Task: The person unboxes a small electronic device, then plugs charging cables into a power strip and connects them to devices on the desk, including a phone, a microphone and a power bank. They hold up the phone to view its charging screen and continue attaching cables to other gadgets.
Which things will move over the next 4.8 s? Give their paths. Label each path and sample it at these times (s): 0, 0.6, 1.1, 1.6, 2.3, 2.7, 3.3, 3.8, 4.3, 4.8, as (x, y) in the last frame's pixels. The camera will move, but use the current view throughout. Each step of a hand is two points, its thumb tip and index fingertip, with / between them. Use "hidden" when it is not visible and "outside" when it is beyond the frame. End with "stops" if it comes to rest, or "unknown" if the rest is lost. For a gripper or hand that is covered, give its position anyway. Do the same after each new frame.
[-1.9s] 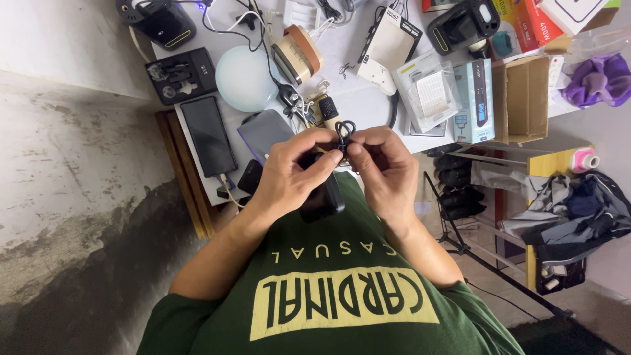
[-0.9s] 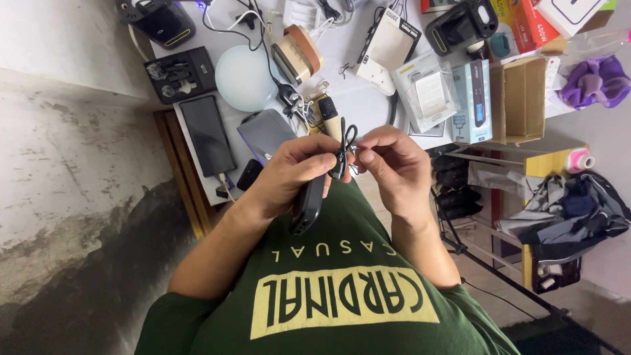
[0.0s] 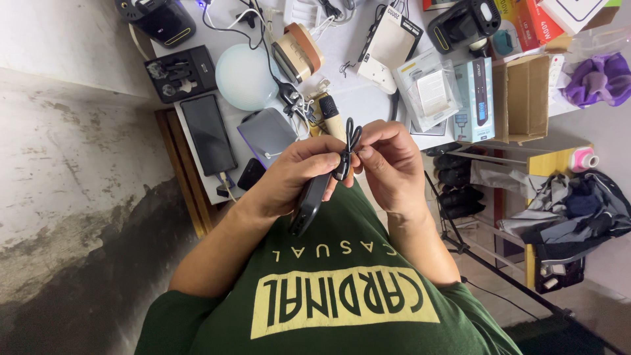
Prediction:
black power bank: (311, 195) (319, 193) (318, 191) (320, 193) (324, 187) (317, 193) (315, 189) (318, 182) (309, 183) (298, 177)
short black USB cable: (348, 148) (351, 149) (350, 144) (347, 145) (344, 139) (341, 142) (336, 139) (339, 147) (317, 129) (301, 117)
thin black twist tie: (353, 152) (354, 151) (353, 147) (349, 150) (346, 146) (347, 147) (338, 146) (356, 141) (361, 87) (341, 69)
left hand: (334, 157)/(353, 162) (339, 161)/(346, 149) (337, 156)/(348, 150) (339, 159)/(346, 148) (339, 153)/(337, 145) (334, 154)/(340, 154) (330, 152)/(330, 144) (331, 155)/(328, 146) (320, 146)/(317, 138) (300, 131)/(309, 123)
right hand: (364, 152)/(367, 143) (368, 146)/(366, 140) (361, 152)/(365, 144) (358, 152)/(355, 153) (352, 155)/(356, 143) (352, 151)/(348, 153) (343, 153)/(351, 146) (360, 142)/(366, 141) (373, 84)/(376, 81) (346, 67)/(349, 60)

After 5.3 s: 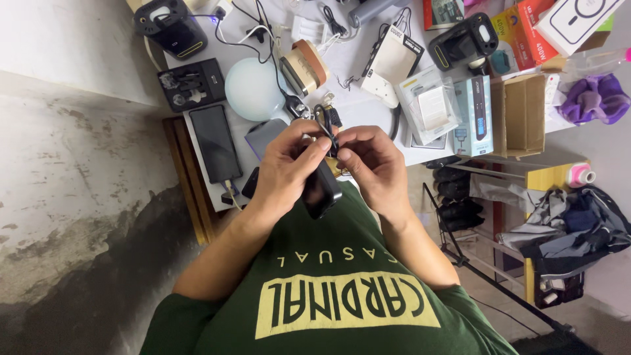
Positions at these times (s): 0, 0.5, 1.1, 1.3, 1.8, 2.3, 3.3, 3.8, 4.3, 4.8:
black power bank: (318, 184) (319, 184) (319, 184) (316, 180) (299, 172) (303, 169) (325, 170) (305, 153) (311, 148) (319, 151)
short black USB cable: (326, 131) (331, 133) (338, 137) (350, 139) (363, 132) (358, 126) (378, 132) (387, 160) (376, 145) (375, 151)
left hand: (325, 143)/(330, 132) (327, 143)/(335, 133) (330, 146)/(332, 139) (327, 141)/(327, 132) (307, 129)/(307, 121) (306, 129)/(305, 120) (314, 120)/(332, 125) (274, 103)/(307, 115) (278, 105)/(303, 112) (298, 116)/(310, 116)
right hand: (343, 153)/(345, 139) (358, 147)/(354, 131) (370, 147)/(363, 135) (396, 142)/(390, 135) (436, 132)/(435, 122) (426, 124)/(423, 117) (411, 138)/(408, 135) (410, 144)/(413, 145) (401, 149)/(405, 141) (364, 170)/(371, 161)

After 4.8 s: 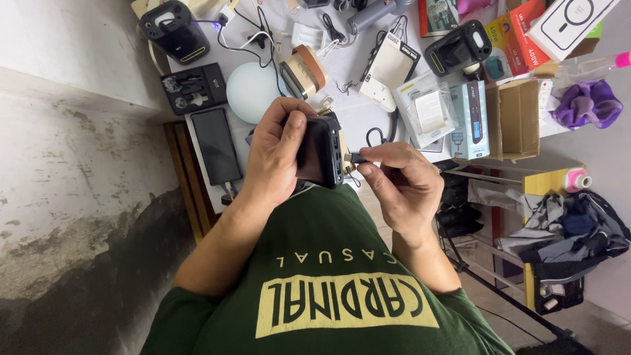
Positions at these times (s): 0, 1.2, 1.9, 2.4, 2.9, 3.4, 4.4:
black power bank: (317, 149) (315, 149) (316, 142) (322, 137) (326, 145) (378, 132) (365, 123)
short black USB cable: (373, 148) (362, 147) (365, 146) (364, 144) (355, 158) (398, 158) hidden
left hand: (297, 113)/(309, 115) (320, 124)/(307, 117) (306, 118)/(306, 107) (320, 122)/(313, 104) (330, 127)/(325, 106) (300, 113)/(306, 101) (294, 113)/(299, 104)
right hand: (361, 167)/(369, 158) (357, 165)/(358, 156) (355, 157)/(364, 127) (344, 173)/(361, 111) (327, 185)/(349, 109) (366, 162)/(403, 119) (351, 139)/(383, 120)

